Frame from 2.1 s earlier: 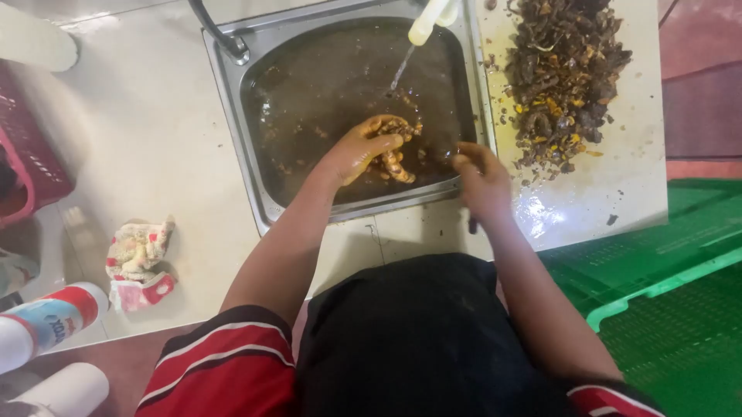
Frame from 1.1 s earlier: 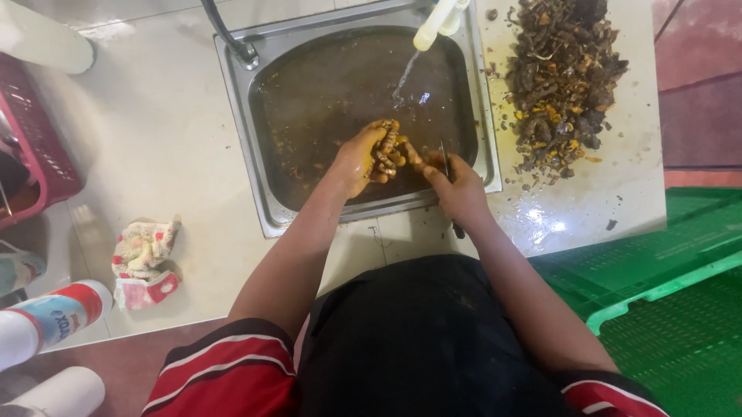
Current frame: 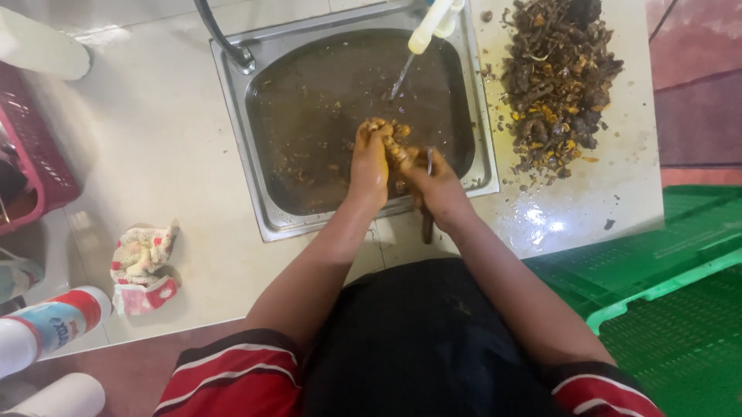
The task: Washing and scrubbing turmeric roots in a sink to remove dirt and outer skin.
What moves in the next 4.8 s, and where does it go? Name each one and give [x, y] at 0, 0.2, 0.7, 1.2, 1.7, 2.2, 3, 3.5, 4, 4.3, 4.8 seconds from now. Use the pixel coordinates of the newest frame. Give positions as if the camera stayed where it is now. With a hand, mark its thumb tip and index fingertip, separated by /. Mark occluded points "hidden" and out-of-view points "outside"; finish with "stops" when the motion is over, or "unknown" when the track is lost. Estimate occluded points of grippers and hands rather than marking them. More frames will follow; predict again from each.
small dark-handled knife: [428, 196] [423, 192] [427, 185] [454, 210] [438, 198] [420, 185] [432, 174] [423, 181] [515, 199] [506, 207] [453, 170]
knobby turmeric root cluster: [392, 144] [386, 143] [393, 149] [395, 147] [397, 149] [393, 146] [407, 151] [423, 154] [403, 145] [401, 139] [408, 137]
left hand: [394, 125]/[382, 119] [384, 127]/[382, 128] [408, 136]/[405, 123] [409, 126]/[403, 124] [393, 105]/[389, 124] [401, 106]/[391, 119] [408, 125]/[421, 141] [427, 133]/[434, 147] [406, 116]/[413, 116] [411, 112]/[412, 101] [418, 128]/[409, 102]
right hand: [406, 166]/[410, 158] [392, 182]/[404, 167] [422, 187]/[409, 157] [440, 178]/[428, 152] [448, 172]/[455, 124] [413, 187]/[408, 151] [427, 189]/[431, 145] [420, 188]/[414, 155] [515, 161]/[543, 107] [500, 152]/[508, 118] [425, 136]/[434, 129]

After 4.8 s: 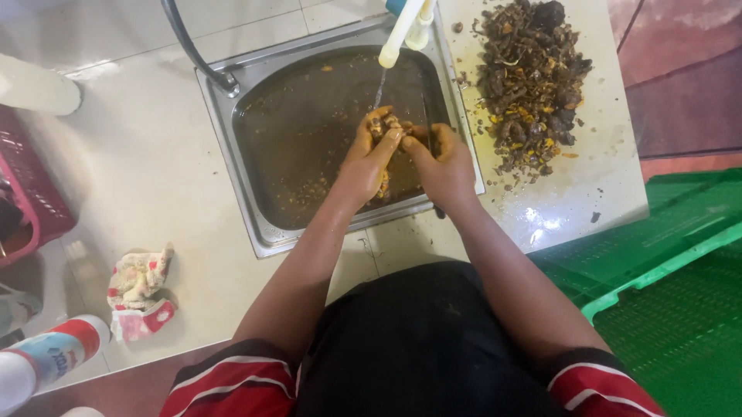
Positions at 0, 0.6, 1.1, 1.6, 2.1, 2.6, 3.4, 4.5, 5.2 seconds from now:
small dark-handled knife: [435, 173] [416, 169] [428, 173] [408, 159] [433, 172] [492, 195] [499, 185] [454, 192] [453, 194]
knobby turmeric root cluster: [388, 145] [391, 149] [387, 159] [378, 171] [385, 171] [375, 162] [384, 164] [384, 169] [384, 173]
left hand: [397, 135]/[387, 111] [406, 151]/[400, 125] [395, 149]/[394, 137] [379, 131]/[386, 147] [383, 137]/[392, 144] [395, 156]/[387, 132] [383, 144]/[402, 130] [379, 136]/[398, 150] [379, 129]/[386, 155]
right hand: [405, 142]/[414, 135] [410, 125]/[401, 151] [413, 135]/[413, 148] [406, 169]/[402, 135] [427, 152]/[424, 128] [484, 148]/[495, 128] [497, 150]/[503, 107] [451, 144]/[449, 122] [413, 174]/[415, 134]

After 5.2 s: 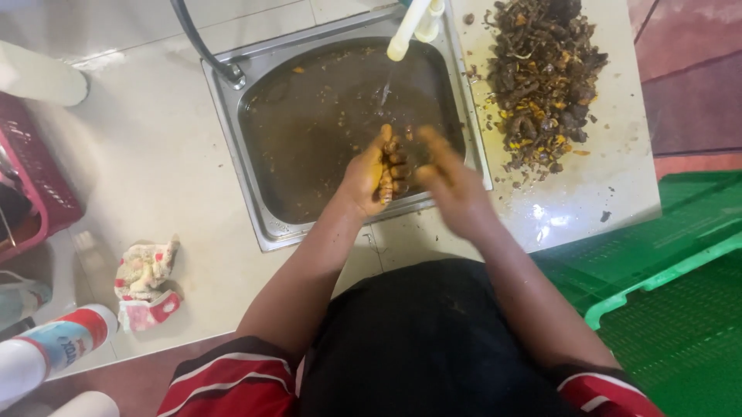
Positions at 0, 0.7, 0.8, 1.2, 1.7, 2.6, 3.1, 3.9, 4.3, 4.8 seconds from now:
small dark-handled knife: [459, 191] [458, 192] [495, 187] [463, 176] [421, 160] [443, 190] [420, 174] [461, 198] [501, 190] [423, 169]
knobby turmeric root cluster: [388, 169] [396, 168] [386, 168] [397, 165] [397, 171] [402, 154] [394, 152] hidden hidden hidden
left hand: [385, 124]/[391, 151] [389, 127]/[407, 149] [385, 129]/[399, 147] [398, 135]/[402, 116] [399, 137]/[405, 126] [384, 113]/[400, 120] [389, 155]/[381, 127] [394, 142]/[402, 135] [399, 140]/[415, 142] [404, 138]/[407, 129]
right hand: [418, 170]/[421, 130] [445, 149]/[447, 115] [488, 141]/[509, 92] [464, 164]/[466, 129] [421, 162]/[417, 138] [420, 165]/[414, 164] [418, 177]/[413, 150] [450, 153]/[449, 127] [500, 143]/[518, 113] [420, 173]/[421, 141]

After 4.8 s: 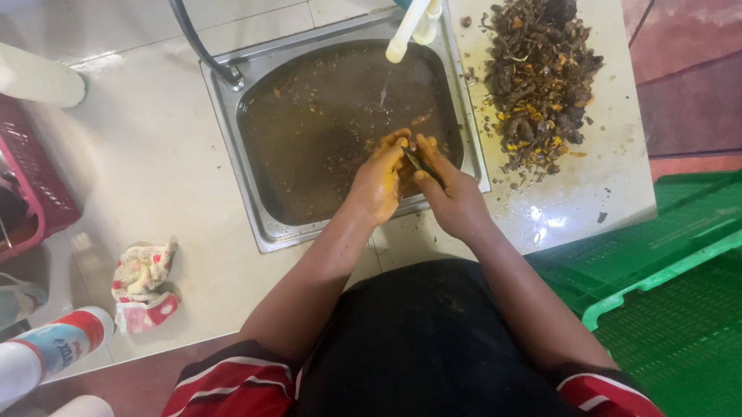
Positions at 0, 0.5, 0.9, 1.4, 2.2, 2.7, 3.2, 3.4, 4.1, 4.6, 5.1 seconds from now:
small dark-handled knife: [424, 170] [433, 176] [430, 173] [509, 187] [436, 193] [508, 192] [520, 174] [524, 176] [501, 182] [457, 131] [435, 142]
left hand: [405, 139]/[408, 130] [404, 149]/[405, 140] [402, 146]/[405, 133] [404, 151]/[411, 120] [410, 155]/[419, 129] [328, 137]/[314, 121] [341, 132]/[340, 136] [377, 112]/[378, 118] [403, 100]/[409, 105] [423, 116]/[419, 117] [383, 111]/[383, 131]
right hand: [422, 174]/[422, 142] [430, 173]/[425, 149] [427, 173]/[422, 144] [519, 142]/[545, 117] [428, 179]/[420, 149] [506, 154]/[527, 133] [518, 159]/[519, 147] [520, 161]/[520, 149] [506, 155]/[505, 138] [437, 122]/[447, 111] [416, 135]/[426, 136]

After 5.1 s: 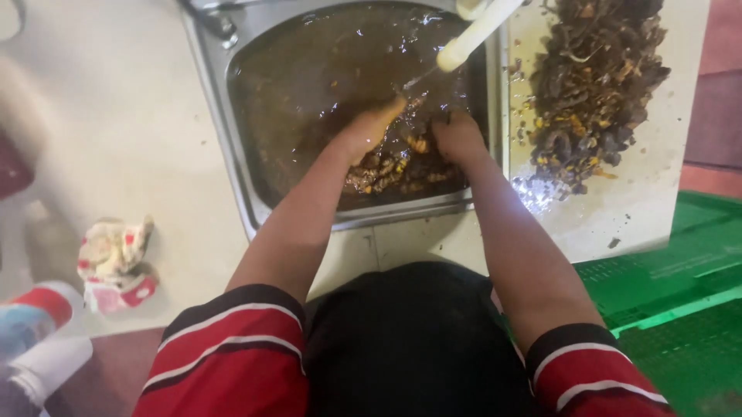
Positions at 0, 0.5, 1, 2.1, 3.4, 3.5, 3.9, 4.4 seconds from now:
small dark-handled knife: [458, 142] [433, 148] [481, 174] [448, 206] [512, 216] [544, 203] [514, 222] [510, 219]
dark turmeric root piece: hidden hidden [346, 160] [426, 152] hidden hidden hidden hidden
left hand: [407, 98]/[399, 114] [380, 156]/[367, 160] [370, 176]/[359, 167] [434, 160]/[422, 139] [414, 154]/[402, 131] [377, 146]/[367, 128] [426, 190]/[407, 156] [397, 166]/[394, 165]
right hand: [435, 122]/[445, 122] [411, 154]/[420, 139] [484, 143]/[481, 129] [432, 167]/[438, 144] [528, 172]/[531, 150] [580, 154]/[585, 138] [539, 182]/[539, 164] [538, 182]/[519, 170]

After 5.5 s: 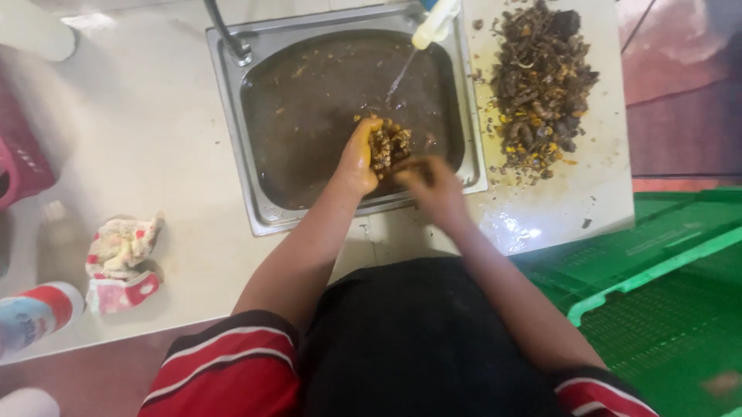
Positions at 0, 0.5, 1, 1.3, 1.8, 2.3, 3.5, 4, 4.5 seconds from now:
small dark-handled knife: [420, 176] [422, 186] [448, 207] [454, 209] [449, 208] [414, 167] [415, 169] [451, 191] hidden
handful of ridged turmeric roots: [390, 147] [369, 144] [369, 137] [366, 146] [376, 140] [402, 145] [408, 149] [415, 151] [405, 143]
left hand: [385, 120]/[394, 123] [368, 118]/[355, 125] [354, 110]/[373, 117] [350, 107]/[372, 134] [370, 117]/[380, 127] [398, 119]/[411, 127] [402, 124]/[412, 133] [407, 127]/[423, 135] [398, 118]/[422, 126]
right hand: [394, 175]/[407, 163] [401, 171]/[397, 167] [438, 176]/[435, 171] [442, 181]/[438, 175] [449, 173]/[440, 157] [413, 170]/[415, 134] [415, 175]/[417, 145] [449, 158]/[445, 132] [497, 163]/[511, 114]

